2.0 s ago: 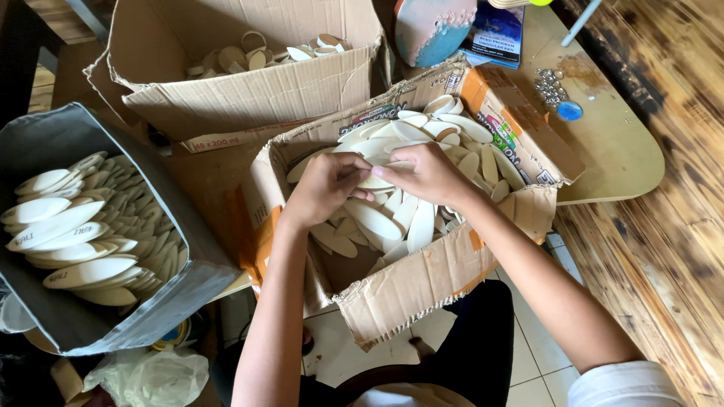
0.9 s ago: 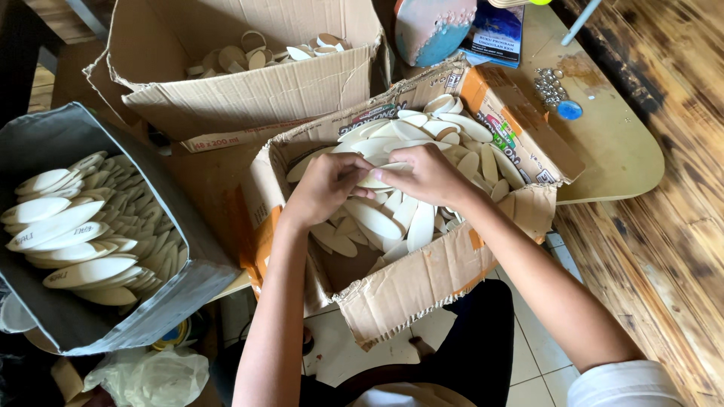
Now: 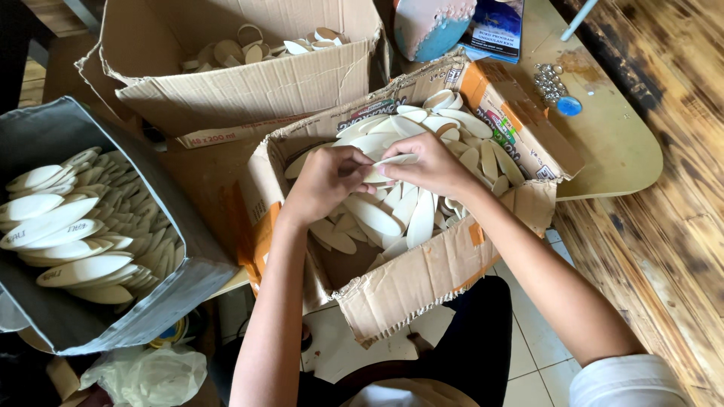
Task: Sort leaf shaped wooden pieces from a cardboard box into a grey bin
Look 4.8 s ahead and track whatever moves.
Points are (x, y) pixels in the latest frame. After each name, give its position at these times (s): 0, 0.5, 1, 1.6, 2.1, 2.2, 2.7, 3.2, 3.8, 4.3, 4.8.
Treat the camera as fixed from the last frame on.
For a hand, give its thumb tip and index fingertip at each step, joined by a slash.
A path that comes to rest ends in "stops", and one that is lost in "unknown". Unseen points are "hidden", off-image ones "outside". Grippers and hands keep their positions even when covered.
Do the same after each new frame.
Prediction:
leaf-shaped wooden piece with lettering: (387, 168) (387, 168) (386, 169) (386, 168) (385, 169) (386, 170) (383, 184) (384, 186) (385, 187) (383, 183) (380, 174)
right hand: (382, 174)/(374, 169) (386, 173)/(375, 173) (389, 173)/(374, 169) (391, 163)/(375, 162) (395, 169)/(377, 167) (395, 169)/(378, 170) (393, 179)/(383, 179) (384, 182)/(387, 185) (383, 184)/(387, 186) (384, 181)/(384, 182) (386, 187)/(376, 173)

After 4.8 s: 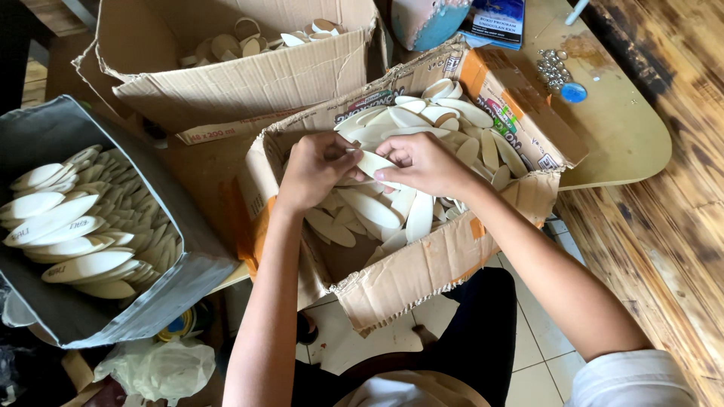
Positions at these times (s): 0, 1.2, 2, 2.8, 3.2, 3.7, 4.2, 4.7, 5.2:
leaf-shaped wooden piece with lettering: (376, 166) (375, 164) (379, 140) stops
left hand: (363, 160)/(365, 161) (361, 164)/(367, 162) (374, 170)/(378, 170) (375, 169)/(376, 171) (376, 164)/(378, 167) (372, 171)/(374, 172) (372, 169)/(374, 171) (374, 171)/(379, 170) (374, 171)/(382, 168)
right hand: (382, 180)/(371, 166) (371, 180)/(374, 181) (386, 145)/(384, 112) (377, 158)/(380, 155) (376, 151)/(376, 149) (376, 157)/(379, 156) (382, 151)/(378, 153) stops

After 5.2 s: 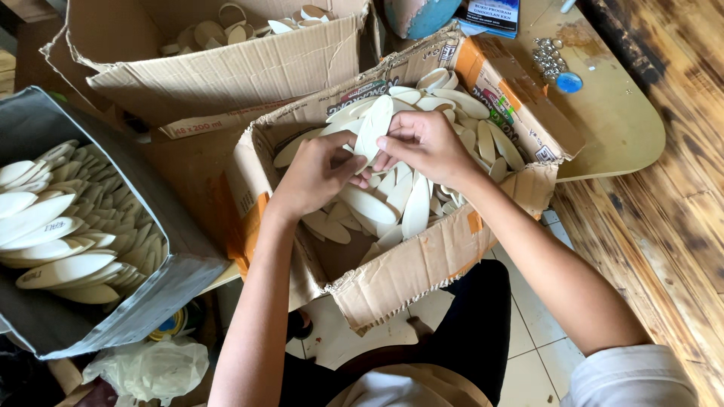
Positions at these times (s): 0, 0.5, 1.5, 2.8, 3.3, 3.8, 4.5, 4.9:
leaf-shaped wooden piece with lettering: (372, 131) (374, 132) (377, 139) (379, 148) (379, 147) (362, 140) (364, 145) (365, 145)
left hand: (370, 165)/(378, 161) (369, 165)/(378, 161) (364, 168)/(374, 164) (365, 172)/(370, 166) (358, 170)/(363, 163) (342, 136)/(347, 129) (345, 141)/(352, 137) (348, 143)/(353, 138)
right hand: (375, 144)/(377, 148) (374, 145)/(377, 148) (380, 130)/(377, 135) (388, 143)/(374, 139) (385, 140)/(375, 121) (391, 142)/(375, 133) (388, 145)/(382, 142) (386, 146)/(382, 144)

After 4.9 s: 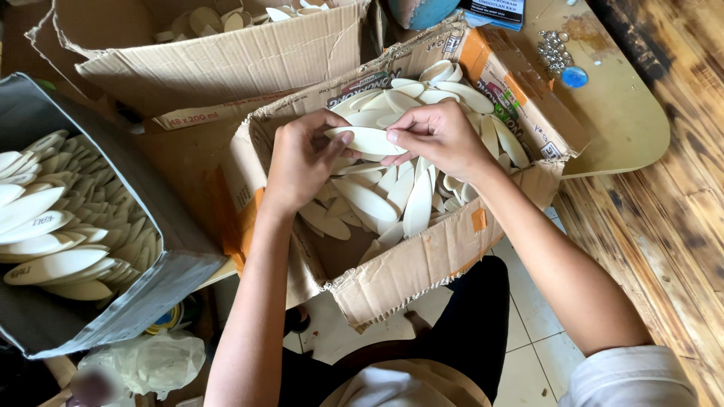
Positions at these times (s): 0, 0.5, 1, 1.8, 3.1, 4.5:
right hand: (389, 141)/(384, 139) (387, 142)/(385, 141) (388, 142)/(385, 143) (393, 146)/(382, 147) (383, 157)/(382, 152) (387, 160)/(371, 155)

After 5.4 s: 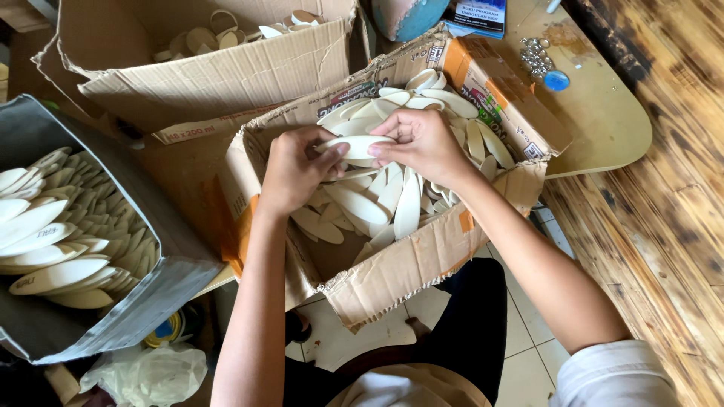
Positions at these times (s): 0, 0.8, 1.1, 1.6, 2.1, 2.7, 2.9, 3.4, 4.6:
leaf-shaped wooden piece with lettering: (355, 147) (350, 145) (365, 142) (358, 147) (362, 153) (361, 156) (362, 158) (360, 159) (29, 213)
left hand: (344, 154)/(348, 152) (334, 150)/(340, 147) (343, 158)/(351, 146) (347, 150)/(345, 142) (344, 155)/(350, 150) (346, 161)/(348, 153) (347, 164)/(345, 157) (346, 162)/(342, 156) (356, 133)/(365, 135)
right hand: (374, 155)/(371, 133) (382, 149)/(363, 136) (386, 133)/(374, 115) (360, 157)/(349, 144) (381, 152)/(362, 139) (377, 157)/(360, 144) (377, 158)/(360, 144) (375, 157)/(357, 144) (58, 221)/(19, 190)

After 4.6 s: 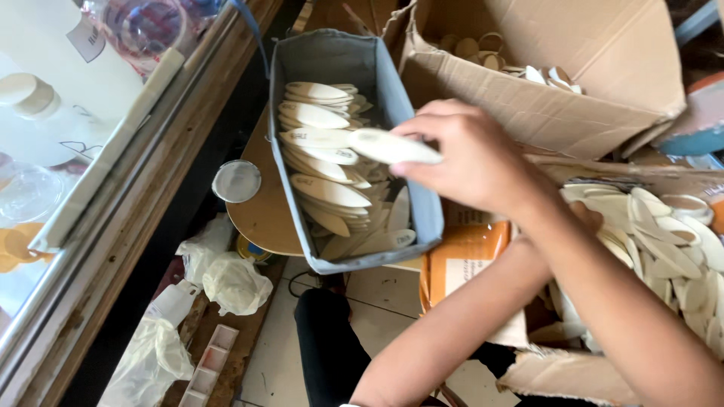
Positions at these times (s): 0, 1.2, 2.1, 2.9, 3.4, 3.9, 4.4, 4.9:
cardboard box with orange tape: (605, 277) (609, 274) (623, 275) stops
plain leaf-shaped wooden piece: hidden hidden (651, 242) (638, 259) (638, 259) hidden hidden hidden
plain leaf-shaped wooden piece: hidden hidden hidden hidden (677, 259) (619, 257) stops
heart-shaped wooden piece: hidden hidden hidden outside outside outside outside (716, 235)
left hand: (604, 218)/(598, 220) (616, 195)/(614, 200) (620, 159)/(611, 163) stops
right hand: (406, 165)/(398, 127) outside/(723, 224) (676, 262)/(660, 242) (668, 308)/(717, 327) outside/(720, 254) outside/(715, 239) (708, 246)/(708, 236) (719, 234)/(713, 225)

